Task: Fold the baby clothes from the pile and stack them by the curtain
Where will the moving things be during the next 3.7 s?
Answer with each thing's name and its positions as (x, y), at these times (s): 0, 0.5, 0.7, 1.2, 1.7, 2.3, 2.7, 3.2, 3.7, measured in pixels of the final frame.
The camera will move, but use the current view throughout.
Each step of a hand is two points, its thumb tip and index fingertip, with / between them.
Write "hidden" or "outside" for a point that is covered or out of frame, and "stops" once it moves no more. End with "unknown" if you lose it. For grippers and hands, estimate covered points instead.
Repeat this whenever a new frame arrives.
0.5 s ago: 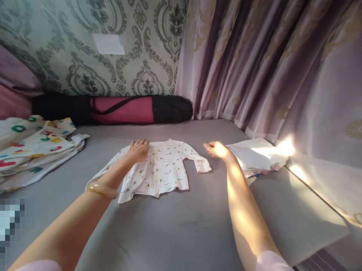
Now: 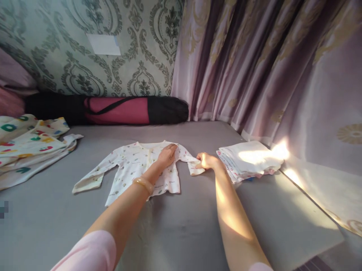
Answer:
left hand: (174, 150)/(179, 147) (179, 152)/(179, 146) stops

